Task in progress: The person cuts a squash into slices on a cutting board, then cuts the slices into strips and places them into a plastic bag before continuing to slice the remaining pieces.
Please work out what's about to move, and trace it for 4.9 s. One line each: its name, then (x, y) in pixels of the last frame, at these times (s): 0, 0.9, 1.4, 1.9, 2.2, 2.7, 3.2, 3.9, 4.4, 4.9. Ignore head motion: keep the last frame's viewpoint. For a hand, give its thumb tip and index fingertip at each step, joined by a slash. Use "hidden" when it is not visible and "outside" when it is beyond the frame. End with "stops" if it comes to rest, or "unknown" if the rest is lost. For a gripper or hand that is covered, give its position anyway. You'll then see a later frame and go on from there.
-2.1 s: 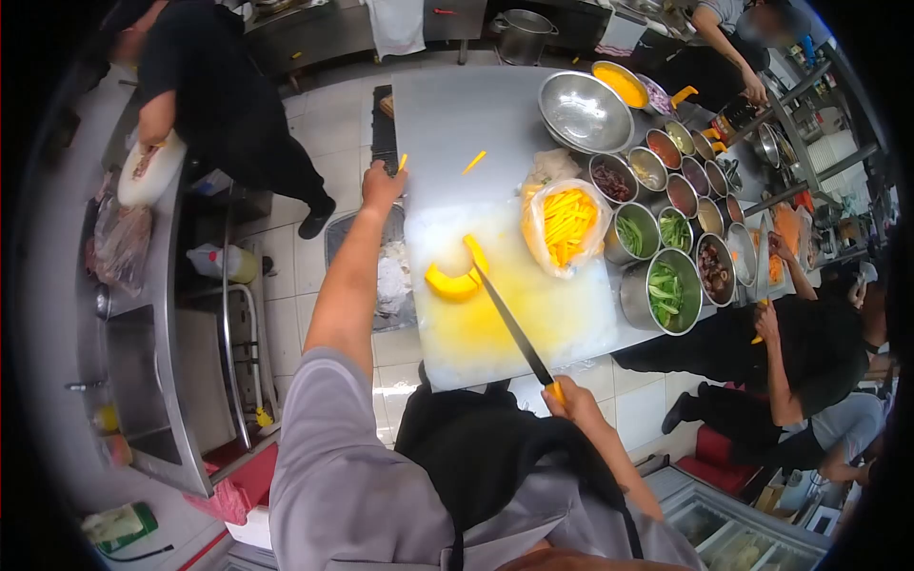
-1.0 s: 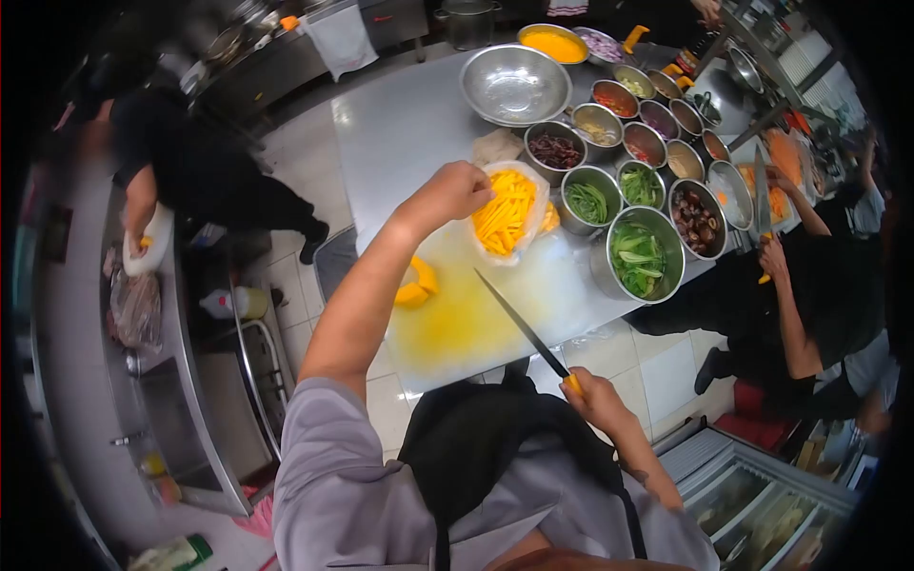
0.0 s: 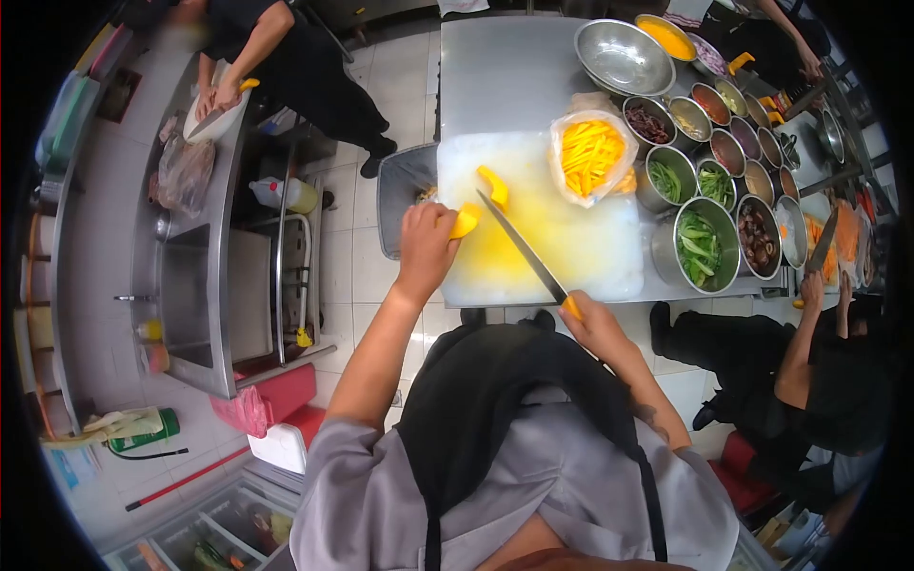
long knife with orange handle: (537, 264) (525, 262) (518, 249) (517, 260) (502, 242) (485, 228) (483, 224) (500, 246) (475, 217) (506, 258)
large curved yellow squash chunk: (463, 223) (472, 226) (474, 230) (471, 234) (472, 233) (471, 232) (472, 231) (467, 230) (473, 224) (473, 246)
left hand: (458, 236)/(457, 214) (468, 234)/(455, 214) (473, 244)/(465, 223) (472, 243)/(461, 219) (473, 242)/(462, 218) (473, 241)/(461, 215) (472, 243)/(459, 220) (473, 244)/(459, 220) (472, 244)/(453, 220) (475, 260)/(460, 238)
right hand: (561, 311)/(570, 303) (548, 303)/(558, 301) (540, 296)/(549, 289) (546, 306)/(557, 303) (530, 286)/(541, 282) (507, 261)/(517, 256) (511, 266)/(521, 258) (531, 290)/(542, 286) (496, 252)/(502, 242) (540, 295)/(542, 280)

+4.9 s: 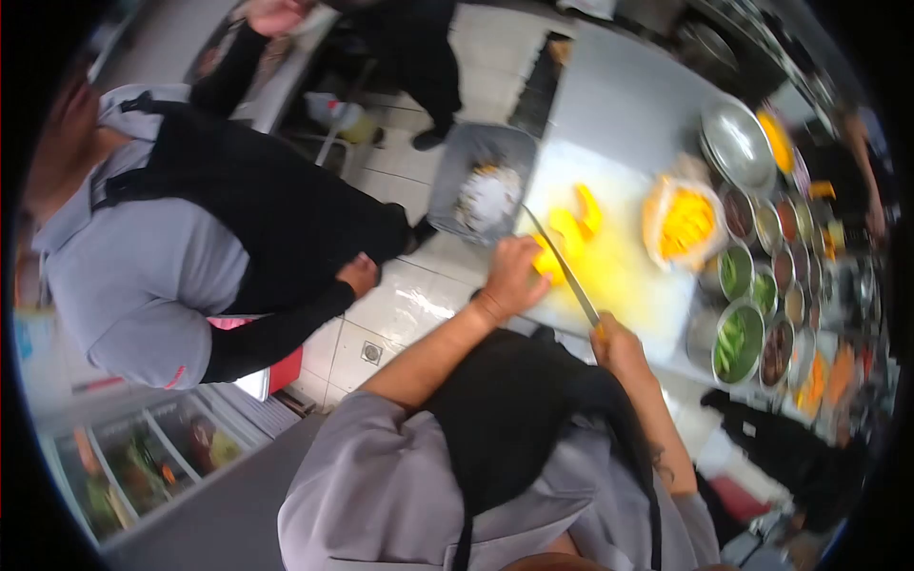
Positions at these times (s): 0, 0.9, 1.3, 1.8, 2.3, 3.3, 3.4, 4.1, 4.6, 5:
long knife with orange handle: (574, 285) (587, 306) (583, 305) (549, 256) (555, 255) (565, 274) (559, 267) (562, 269) (574, 292) (574, 290)
right hand: (593, 333)/(599, 320) (608, 364)/(616, 362) (615, 368)/(616, 360) (569, 307)/(577, 307) (584, 316)/(584, 301) (589, 330)/(597, 327) (580, 317)/(588, 316) (581, 319)/(590, 313) (597, 343)/(606, 342) (596, 344)/(607, 340)

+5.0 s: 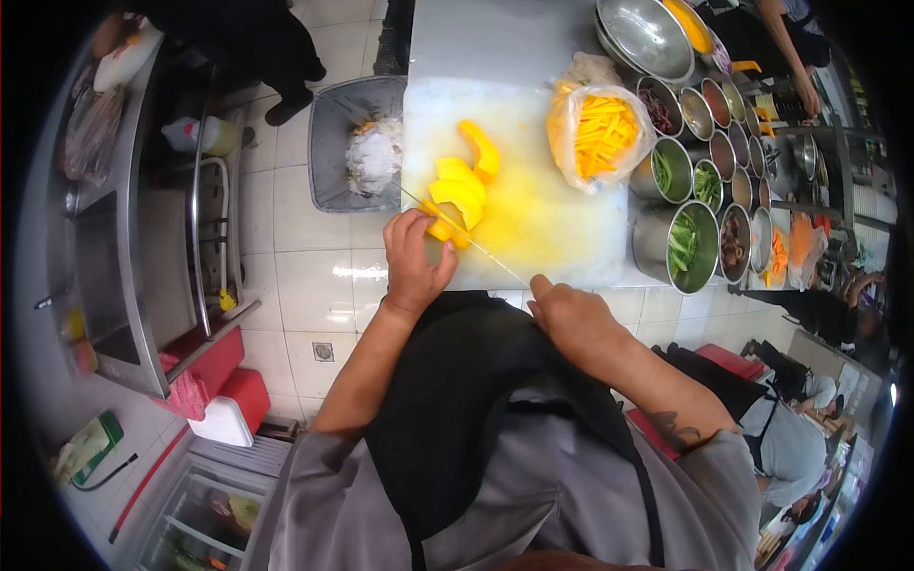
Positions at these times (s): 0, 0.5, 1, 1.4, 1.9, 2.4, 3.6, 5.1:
long knife with orange handle: (488, 254) (445, 219) (466, 236) (484, 259) (490, 263) (480, 253) (447, 225) (460, 237)
right hand: (533, 308)/(545, 299) (474, 258)/(485, 253) (511, 290)/(515, 271) (529, 304)/(541, 299) (547, 314)/(550, 310) (523, 299)/(532, 297) (499, 278)/(484, 247) (569, 475)/(547, 470)

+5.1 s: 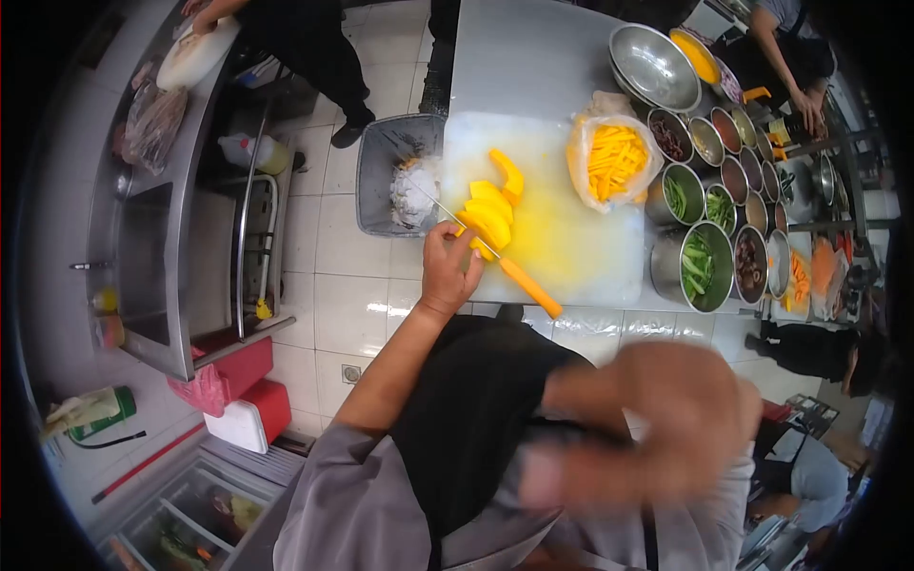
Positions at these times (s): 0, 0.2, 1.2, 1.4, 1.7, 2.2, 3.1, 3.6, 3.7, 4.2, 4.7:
long knife with orange handle: (488, 248) (484, 241) (512, 271) (513, 271) (517, 275) (517, 279) (503, 266) (502, 260) (507, 263) (494, 254) (472, 231)
right hand: (564, 410)/(536, 370) (522, 285)/(520, 249) (548, 319)/(555, 304) (551, 321)/(559, 306) (555, 323)/(564, 312) (552, 325)/(564, 320) (533, 301)/(540, 300) (534, 299)/(546, 297) (538, 301)/(550, 297) (528, 296)/(535, 295) (502, 272)/(512, 268)

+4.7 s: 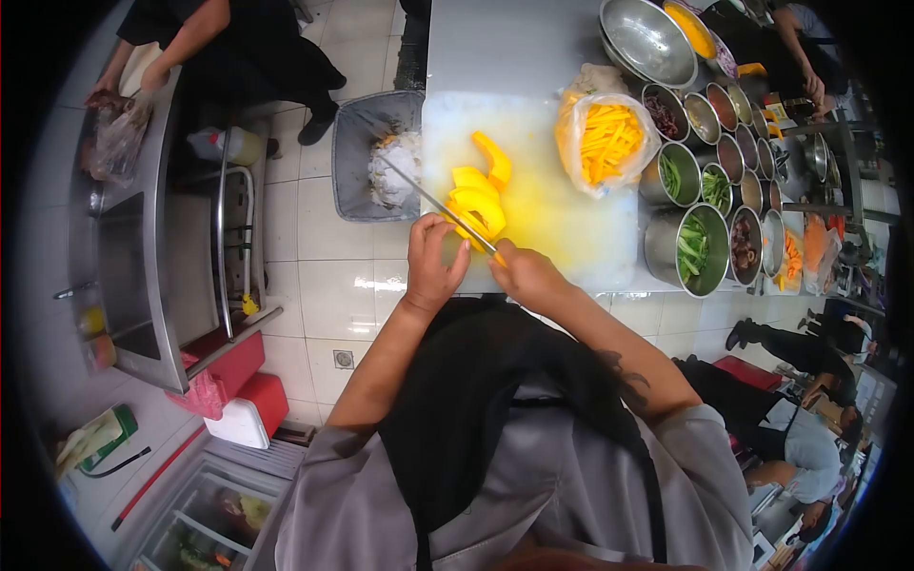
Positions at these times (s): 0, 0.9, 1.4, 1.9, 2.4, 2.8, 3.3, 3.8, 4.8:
long knife with orange handle: (457, 220) (497, 213) (489, 223) (490, 225) (488, 230) (497, 224) (501, 222) (487, 227) (484, 222)
large curved yellow squash chunk: (463, 231) (465, 224) (441, 194) (454, 204) (453, 218) (458, 227) (452, 209) (449, 214) (454, 226)
left hand: (465, 247)/(451, 223) (444, 234)/(452, 218) (448, 210)/(430, 198) (444, 223)/(440, 199) (441, 244)/(452, 209) (438, 229)/(451, 218) (451, 229)/(442, 214) (461, 234)/(445, 212) (457, 245)/(451, 218)
right hand: (492, 265)/(502, 258) (519, 258)/(526, 257) (503, 259)/(510, 263) (506, 264)/(514, 265) (510, 274)/(518, 270) (517, 268)/(523, 264) (522, 270)/(530, 271) (509, 271)/(514, 266) (514, 269)/(522, 262)

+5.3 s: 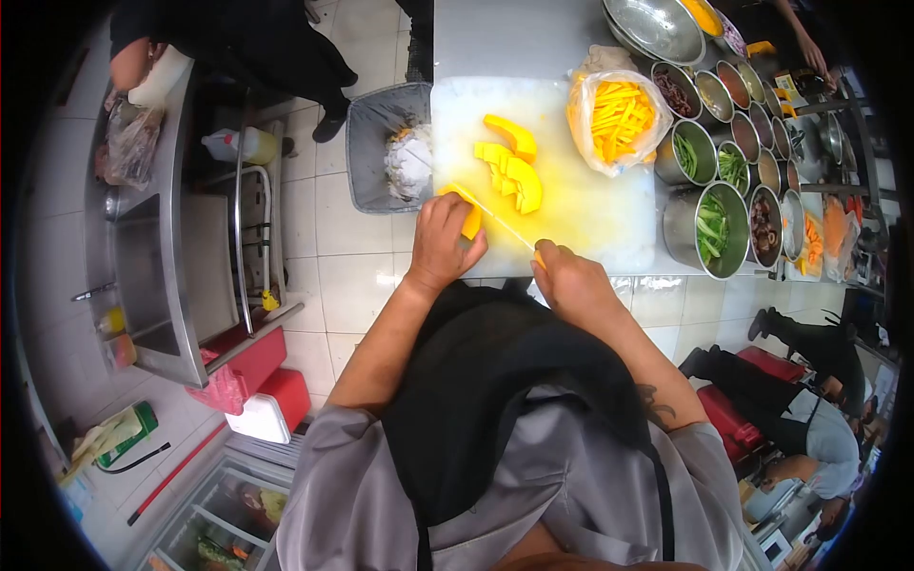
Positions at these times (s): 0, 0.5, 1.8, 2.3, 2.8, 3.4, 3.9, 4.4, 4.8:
long knife with orange handle: (504, 224) (499, 219) (485, 212) (483, 213) (477, 197) (485, 218) (469, 204) (484, 208) (488, 219)
left hand: (478, 231)/(472, 204) (477, 237)/(472, 217) stops
right hand: (536, 265)/(547, 260) (534, 266)/(545, 262) (520, 256)/(531, 251) (516, 258)/(527, 253) (505, 237)/(515, 234) (516, 265)/(526, 256) (496, 246)/(507, 241) (515, 253)/(525, 245) (520, 265)/(528, 259)

